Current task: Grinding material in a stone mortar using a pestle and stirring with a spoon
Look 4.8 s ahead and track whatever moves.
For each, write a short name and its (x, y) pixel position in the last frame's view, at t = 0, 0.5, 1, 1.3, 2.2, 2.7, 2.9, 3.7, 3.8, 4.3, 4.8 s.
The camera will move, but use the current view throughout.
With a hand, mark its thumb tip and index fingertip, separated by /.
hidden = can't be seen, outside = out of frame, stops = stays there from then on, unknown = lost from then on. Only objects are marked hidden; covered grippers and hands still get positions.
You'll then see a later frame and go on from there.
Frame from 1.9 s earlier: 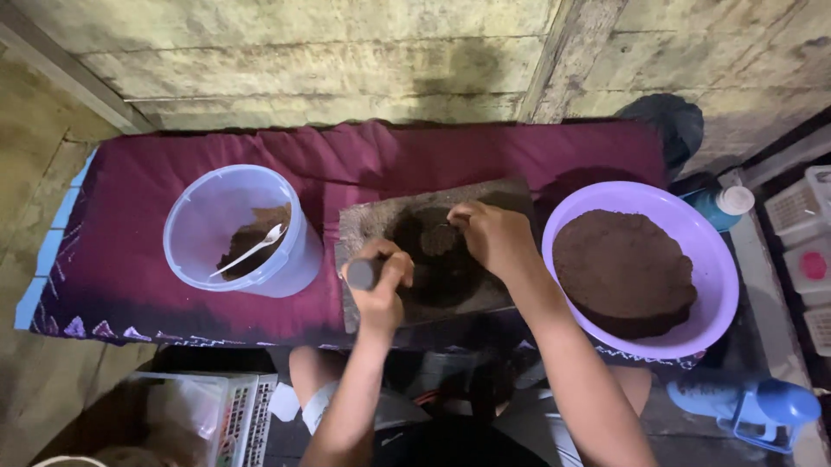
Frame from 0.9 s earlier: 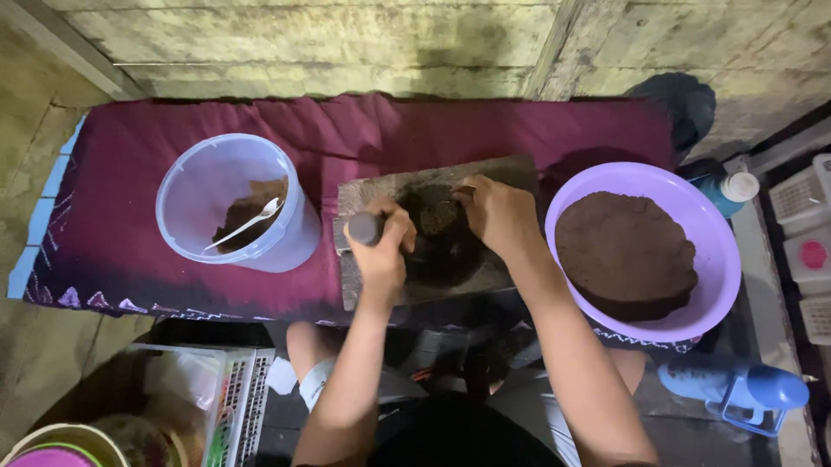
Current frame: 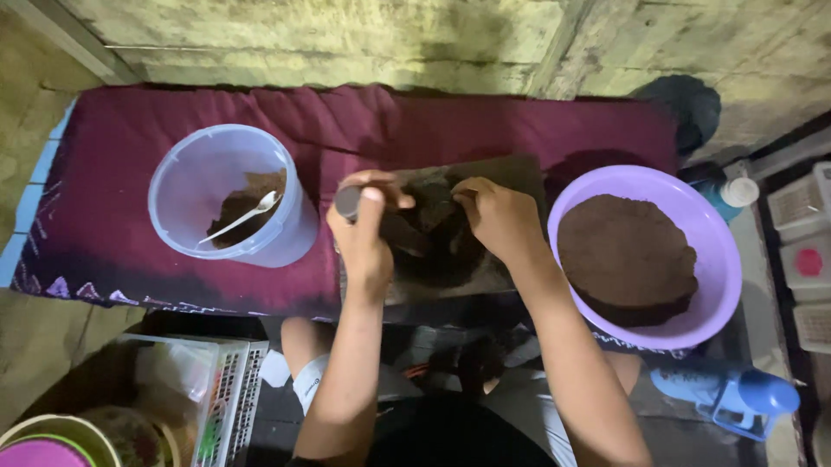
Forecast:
dark stone pestle: (380, 222) (433, 243) (394, 239) (363, 255) (373, 254) (366, 259) (355, 263) (405, 229) (386, 242) (383, 256) (362, 266)
metal spoon: (453, 200) (461, 201) (451, 200) (454, 205) (447, 203) (444, 221) (444, 224) (448, 201) stops
left hand: (381, 185)/(390, 179) (468, 229)/(449, 255) (416, 217)/(415, 247) (385, 231)/(384, 264) (408, 231)/(402, 267) (396, 235)/(394, 257) (387, 242)/(385, 261) (432, 203)/(427, 235) (426, 223)/(415, 252) (413, 233)/(410, 258) (382, 237)/(379, 266)
right hand: (460, 192)/(457, 186) (454, 194)/(463, 196) (464, 193)/(467, 201) (460, 194)/(469, 200) (466, 196)/(457, 198) (445, 212)/(452, 219) (444, 209)/(447, 218) (462, 194)/(458, 193) (460, 194)/(460, 196) (467, 187)/(459, 194) (471, 197)/(459, 197)

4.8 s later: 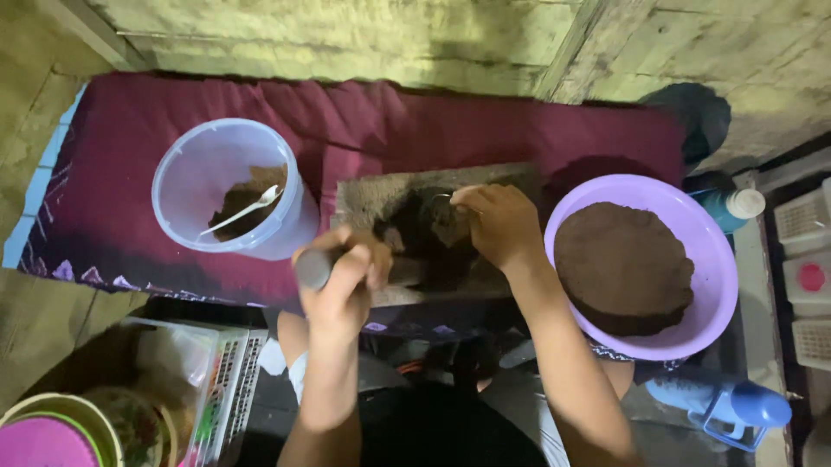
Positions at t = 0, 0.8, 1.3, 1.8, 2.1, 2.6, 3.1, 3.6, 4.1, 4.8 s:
dark stone pestle: (353, 270) (385, 256) (365, 273) (351, 262) (353, 268) (378, 262) (399, 240) (395, 241) (383, 260) (348, 271)
metal spoon: (451, 201) (454, 199) (451, 200) (446, 203) (440, 219) (451, 197) stops
left hand: (374, 242)/(370, 270) (403, 236)/(403, 256) (385, 257)/(385, 270) (354, 243)/(358, 264) (374, 245)/(369, 268) (401, 244)/(398, 266) (427, 219)/(421, 245) (418, 222)/(418, 247) (401, 243)/(399, 264) (378, 263)/(375, 276)
right hand: (468, 202)/(456, 201) (466, 191)/(460, 200) (461, 192)/(459, 208) (466, 198)/(455, 205) (454, 209)/(451, 217) (461, 189)/(457, 195) stops

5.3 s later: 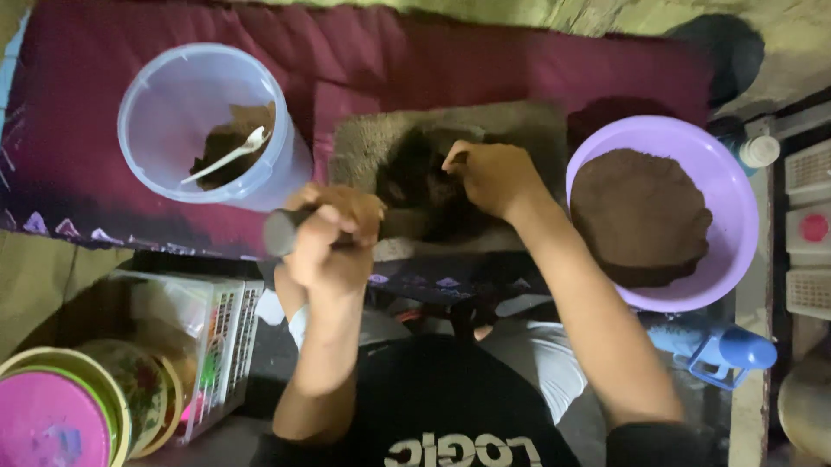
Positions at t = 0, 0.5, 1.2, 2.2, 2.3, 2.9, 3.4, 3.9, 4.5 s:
dark stone pestle: (330, 230) (363, 217) (375, 246) (380, 224) (396, 221) (392, 215) (351, 233) (325, 227) (368, 236)
metal spoon: (452, 170) (460, 146) (472, 142) (479, 134) (468, 147) (471, 139) (448, 166) (458, 146) (452, 149)
left hand: (345, 211)/(347, 231) (387, 198)/(379, 221) (408, 231)/(407, 244) (426, 211)/(424, 234) (423, 189)/(422, 213) (415, 195)/(413, 217) (389, 222)/(378, 235) (347, 204)/(357, 231) (405, 225)/(400, 241)
right hand: (467, 161)/(459, 168) (473, 138)/(470, 144) (482, 138)/(475, 137) (488, 133)/(484, 135) (482, 136)/(475, 140) (481, 139)/(467, 144) (458, 155)/(456, 164) (473, 135)/(465, 149) (466, 139)/(471, 158)

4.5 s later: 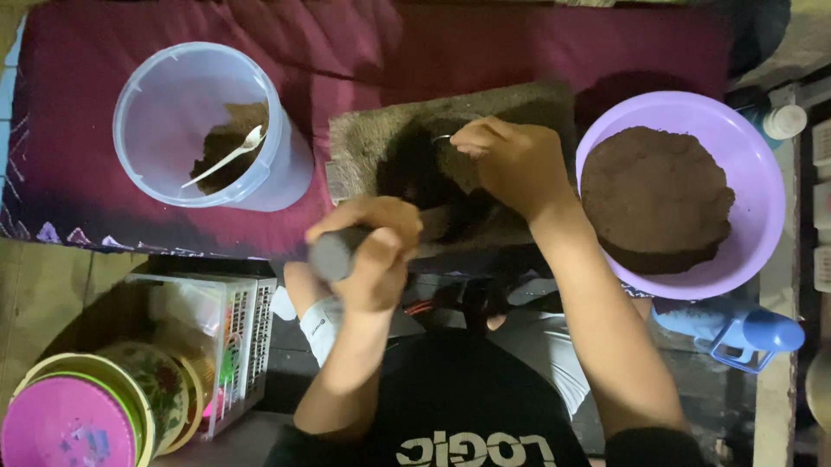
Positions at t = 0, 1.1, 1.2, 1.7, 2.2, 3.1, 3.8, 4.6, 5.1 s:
dark stone pestle: (365, 241) (384, 245) (414, 211) (413, 204) (382, 213) (339, 219) (379, 235) (408, 201) (398, 212)
metal spoon: (452, 141) (457, 141) (458, 135) (460, 129) (456, 139) (457, 160) (470, 126) stops
left hand: (403, 229)/(399, 245) (439, 228)/(431, 238) (447, 197)/(441, 209) (443, 191)/(444, 206) (415, 192)/(408, 216) (363, 205)/(363, 220) (408, 211)/(407, 231) (442, 185)/(429, 208) (434, 199)/(418, 222)
right hand: (466, 130)/(473, 150) (470, 130)/(471, 143) (475, 129)/(469, 146) (467, 130)/(467, 141) (477, 131)/(466, 141) (463, 155)/(453, 165) (495, 122)/(477, 123) (485, 120)/(476, 125) (481, 130)/(472, 134)

